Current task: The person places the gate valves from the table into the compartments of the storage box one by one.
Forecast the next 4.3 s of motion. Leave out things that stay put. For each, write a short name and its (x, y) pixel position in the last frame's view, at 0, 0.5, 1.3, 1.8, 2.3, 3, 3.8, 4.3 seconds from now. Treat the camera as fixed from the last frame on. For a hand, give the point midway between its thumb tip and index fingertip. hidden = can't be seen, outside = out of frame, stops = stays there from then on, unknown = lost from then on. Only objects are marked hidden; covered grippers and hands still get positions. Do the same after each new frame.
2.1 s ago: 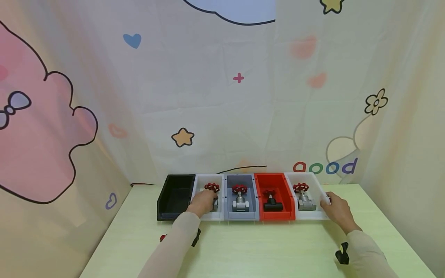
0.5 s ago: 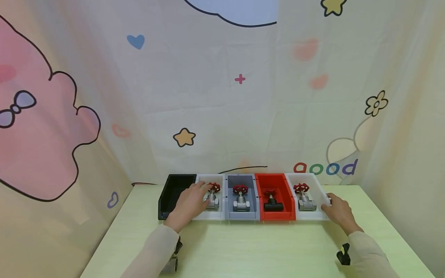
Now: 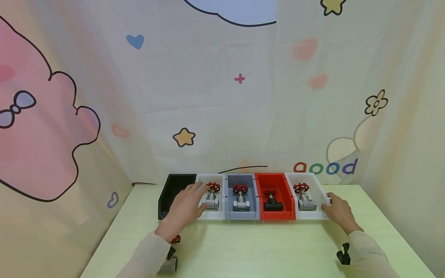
left hand: (212, 192) (207, 199) (197, 214) (193, 230) (189, 242) (182, 257) stops

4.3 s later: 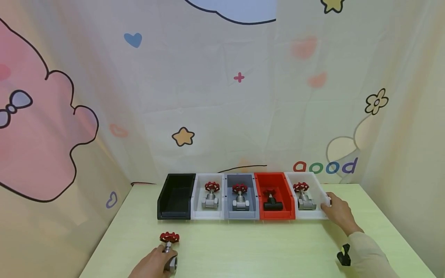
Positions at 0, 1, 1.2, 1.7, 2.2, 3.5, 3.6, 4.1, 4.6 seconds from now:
silver gate valve with red handwheel: (168, 252) (164, 240) (163, 234) (159, 217) (162, 205) (168, 192) (168, 192) (171, 189) (174, 189)
left hand: (180, 260) (174, 246) (172, 239) (169, 224) (171, 212) (178, 198) (179, 197) (181, 194) (184, 193)

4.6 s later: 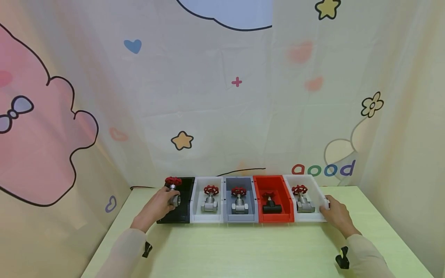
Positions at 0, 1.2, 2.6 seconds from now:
silver gate valve with red handwheel: (173, 192) (177, 196) (180, 199)

